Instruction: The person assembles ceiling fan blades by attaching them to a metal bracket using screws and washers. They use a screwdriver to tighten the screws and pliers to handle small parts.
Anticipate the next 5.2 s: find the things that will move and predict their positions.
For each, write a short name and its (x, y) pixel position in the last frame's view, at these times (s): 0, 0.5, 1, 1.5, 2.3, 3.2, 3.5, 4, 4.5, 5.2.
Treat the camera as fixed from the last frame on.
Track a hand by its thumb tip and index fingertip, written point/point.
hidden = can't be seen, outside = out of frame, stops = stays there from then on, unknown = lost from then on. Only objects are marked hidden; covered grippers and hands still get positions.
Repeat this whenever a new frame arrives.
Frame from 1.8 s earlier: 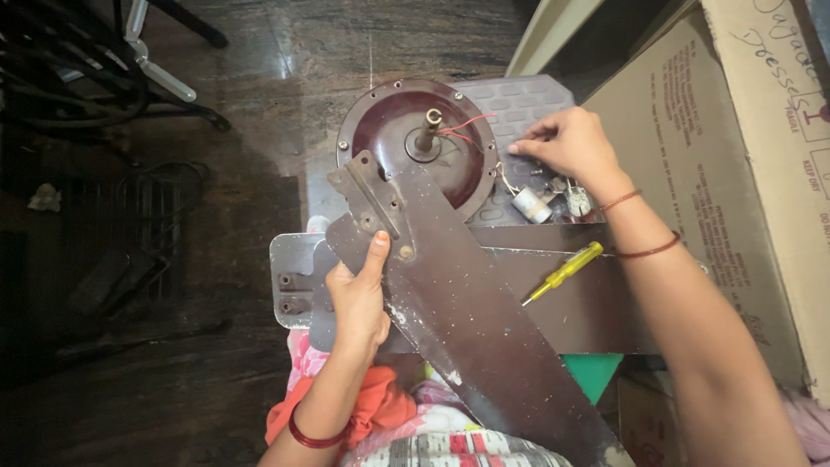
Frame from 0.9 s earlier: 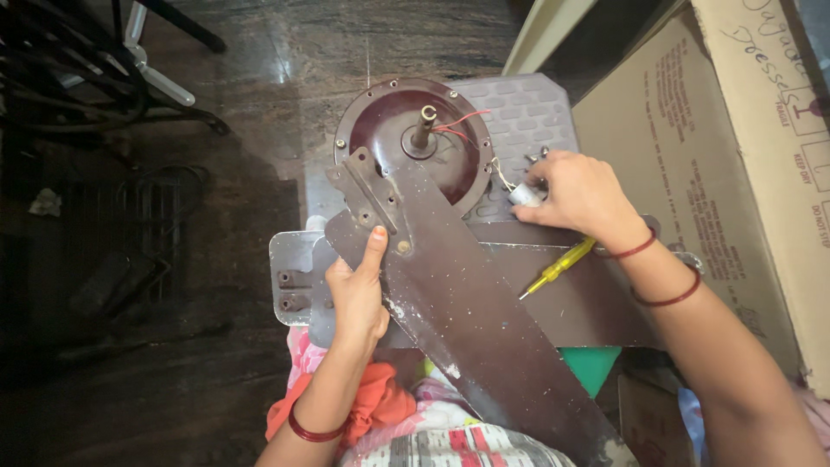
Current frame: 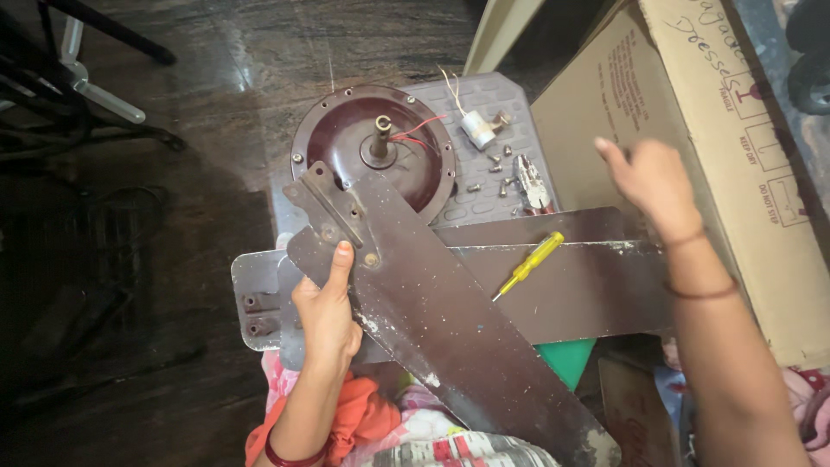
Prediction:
brown fan blade with chipped paint and metal bracket: (444, 330) (442, 335) (443, 336) (439, 335) (440, 332) (433, 315) (431, 311) (430, 306) stops
red-handled pliers: (536, 195) (536, 195) (545, 198) (583, 185) (550, 192) (502, 198) stops
stacked pair of brown fan blades: (490, 285) (490, 306) (261, 313) stops
small metal washer: hidden (512, 223) (512, 223) (512, 223) (512, 223) (409, 227) (371, 213) (329, 228) (331, 225) (338, 214)
left hand: (344, 247)/(344, 237) (338, 256)/(336, 243) (338, 256)/(334, 242) (337, 257)/(334, 244) (340, 257)/(338, 245) (344, 244)/(342, 232) (346, 240)/(349, 230) (344, 235)/(347, 226) (359, 239)/(349, 226) (360, 236)/(350, 224)
right hand: (596, 143)/(620, 165) (617, 223)/(631, 255) (538, 220)/(573, 224) (578, 191)/(599, 200) (534, 193)/(568, 196) (420, 232)/(408, 224) (376, 218)/(367, 209) (333, 234)/(324, 224) (333, 228)/(326, 220) (353, 225)/(336, 216)

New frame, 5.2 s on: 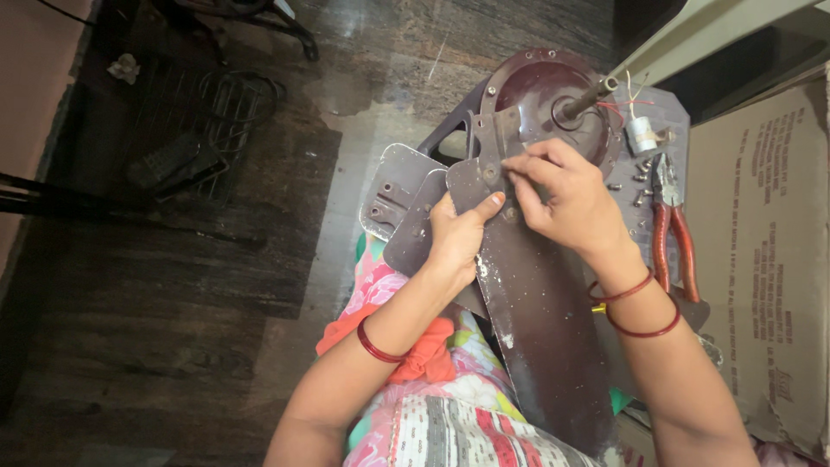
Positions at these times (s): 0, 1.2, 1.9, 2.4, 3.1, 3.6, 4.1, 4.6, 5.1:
brown fan blade with chipped paint and metal bracket: (538, 285) (537, 286) (537, 286) (548, 284) (557, 288) stops
small metal washer: (502, 165) (489, 170) (484, 173) (584, 131) hidden hidden hidden hidden hidden
left hand: (501, 196)/(494, 182) (501, 196)/(490, 182) (501, 194)/(490, 182) (505, 193)/(497, 174) (522, 197)/(510, 174) (516, 194)/(507, 174) (518, 195)/(512, 178) stops
right hand: (518, 180)/(509, 164) (495, 177)/(500, 171) (492, 177)/(496, 168) (597, 133)/(589, 129) (559, 156)/(549, 160) (555, 157)/(544, 161) (557, 155)/(546, 159) (565, 157)/(552, 160) (606, 131)/(577, 132)

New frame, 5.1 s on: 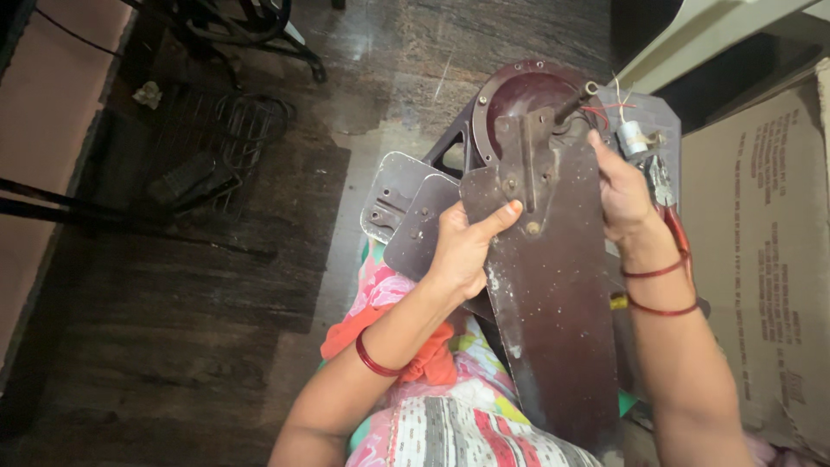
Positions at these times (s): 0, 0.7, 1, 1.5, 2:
brown fan blade with chipped paint and metal bracket: (554, 292) (538, 297) (550, 272) (582, 268) (588, 261)
stacked pair of brown fan blades: (409, 222) (409, 222) (409, 222) (513, 318) (531, 307)
left hand: (513, 206)/(510, 191) (504, 206)/(500, 192) (488, 182)/(480, 171) (487, 176)/(468, 167) (487, 170)/(469, 158)
right hand: (596, 140)/(568, 142) (497, 193)/(503, 178) (606, 320)/(619, 327) (582, 396)/(575, 375) (606, 374)/(604, 353)

